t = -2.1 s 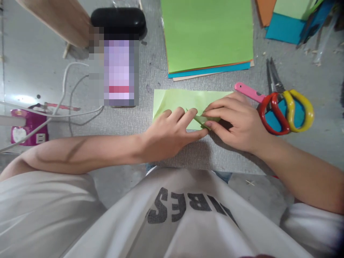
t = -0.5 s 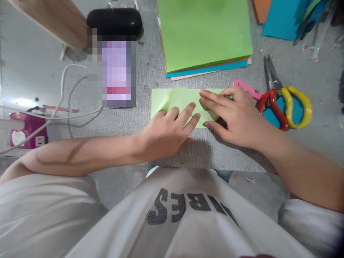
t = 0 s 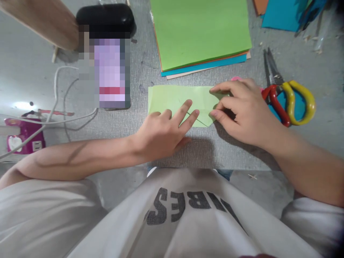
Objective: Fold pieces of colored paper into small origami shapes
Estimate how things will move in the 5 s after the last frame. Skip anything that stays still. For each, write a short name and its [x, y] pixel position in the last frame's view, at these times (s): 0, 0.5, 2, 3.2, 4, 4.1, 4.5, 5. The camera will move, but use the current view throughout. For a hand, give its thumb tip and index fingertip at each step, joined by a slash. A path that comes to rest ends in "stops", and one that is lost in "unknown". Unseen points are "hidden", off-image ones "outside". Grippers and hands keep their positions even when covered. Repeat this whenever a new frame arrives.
light green folded paper: [190, 105] [191, 104] [188, 99] [189, 97] [216, 122] [218, 117] [215, 113] [211, 109]
left hand: [181, 132]/[197, 112] [179, 133]/[194, 108] [181, 132]/[188, 100] [184, 130]/[182, 98] [198, 138]/[177, 128] [194, 134]/[174, 125] [198, 141]/[204, 97] [196, 127]/[193, 88]
right hand: [211, 112]/[203, 114] [208, 113]/[200, 104] [198, 122]/[197, 106] [232, 97]/[217, 97] unknown

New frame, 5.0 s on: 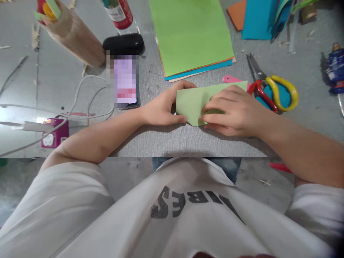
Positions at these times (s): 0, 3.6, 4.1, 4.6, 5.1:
light green folded paper: [207, 102] [207, 99] [208, 98] [212, 97] [209, 113]
right hand: [205, 121]/[203, 121] [199, 135]/[185, 128] [199, 134]/[185, 127] [198, 133]/[185, 125] [200, 137]/[197, 135]

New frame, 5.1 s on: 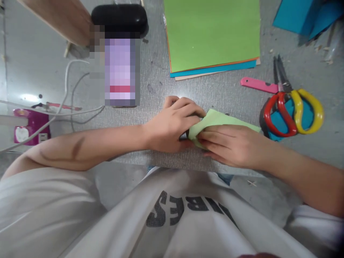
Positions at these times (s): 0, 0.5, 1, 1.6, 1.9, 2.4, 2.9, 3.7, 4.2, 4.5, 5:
light green folded paper: [218, 124] [218, 134] [216, 129] [214, 122] [213, 120] [209, 124] [214, 129] [217, 129] [213, 133] stops
left hand: [191, 140]/[197, 131] [195, 138]/[201, 131] [194, 131]/[198, 122] [189, 133]/[197, 122] [191, 135]/[199, 121] [193, 130]/[199, 117] [193, 131]/[197, 128] [191, 129]/[194, 126] [195, 129]/[196, 124] [193, 128]/[196, 123] [191, 125]/[191, 114]
right hand: [204, 150]/[199, 146] [213, 131]/[218, 131] [216, 129]/[205, 120] [210, 136]/[197, 138] [207, 137]/[190, 141] [211, 133]/[199, 128] [215, 130]/[209, 129] [225, 116]/[217, 92] [211, 118]/[211, 126] [208, 121]/[214, 128] [204, 124]/[206, 104]

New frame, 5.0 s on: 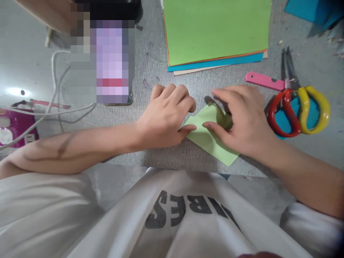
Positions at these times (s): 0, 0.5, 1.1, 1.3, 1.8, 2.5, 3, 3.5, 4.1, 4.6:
light green folded paper: [213, 134] [215, 138] [225, 143] [224, 148] [214, 156] [202, 173] [201, 175] [203, 171] [201, 178] [214, 134]
left hand: [190, 124]/[190, 112] [192, 128]/[191, 125] [207, 137]/[201, 136] [212, 147]/[200, 140] [224, 142]/[197, 129] [223, 156]/[205, 133] [221, 153]/[203, 125] [223, 150]/[202, 119] [229, 148]/[194, 135] unknown
right hand: [204, 123]/[207, 102] [209, 127]/[216, 126] [215, 145]/[231, 134] [213, 148]/[223, 141] [223, 146]/[233, 150] [211, 147]/[208, 145] [218, 145]/[203, 152] [223, 130]/[223, 130] [218, 163]/[203, 174] [225, 133]/[229, 142]

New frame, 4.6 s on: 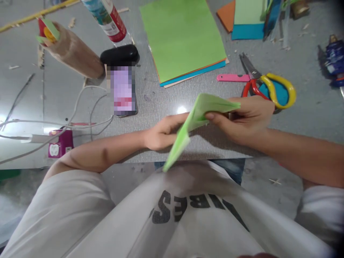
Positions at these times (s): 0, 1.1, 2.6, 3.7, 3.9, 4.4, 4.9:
light green folded paper: [196, 118] [169, 91] [171, 96] [191, 97] [194, 75] [203, 94] [203, 92]
right hand: [203, 115]/[209, 122] [190, 112]/[201, 118] [193, 116]/[195, 125] [186, 115]/[196, 122] [185, 113]/[199, 115] [189, 115]/[205, 92] [195, 104]/[209, 78]

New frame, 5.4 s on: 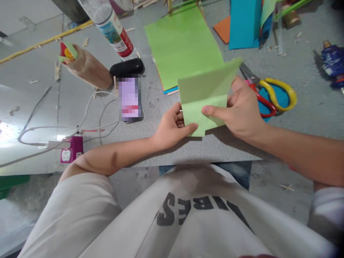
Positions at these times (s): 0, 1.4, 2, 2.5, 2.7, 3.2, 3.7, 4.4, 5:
light green folded paper: [205, 97] [224, 77] [232, 65] [229, 69] [228, 72] [223, 81] [203, 98] [202, 126] [202, 125]
left hand: [205, 129]/[192, 111] [207, 117]/[192, 117] [213, 124]/[195, 126] [215, 120]/[194, 126] [214, 126]/[194, 128] [204, 127]/[192, 117] [173, 111]/[177, 118] [200, 159]/[189, 138] [191, 153]/[195, 142]
right hand: [197, 111]/[212, 84] [206, 96]/[217, 88] [208, 92]/[221, 86] [207, 92]/[217, 85] [206, 94]/[217, 87] [202, 103]/[214, 96] [222, 81]/[229, 67] [199, 123]/[197, 110] [200, 120]/[207, 111]

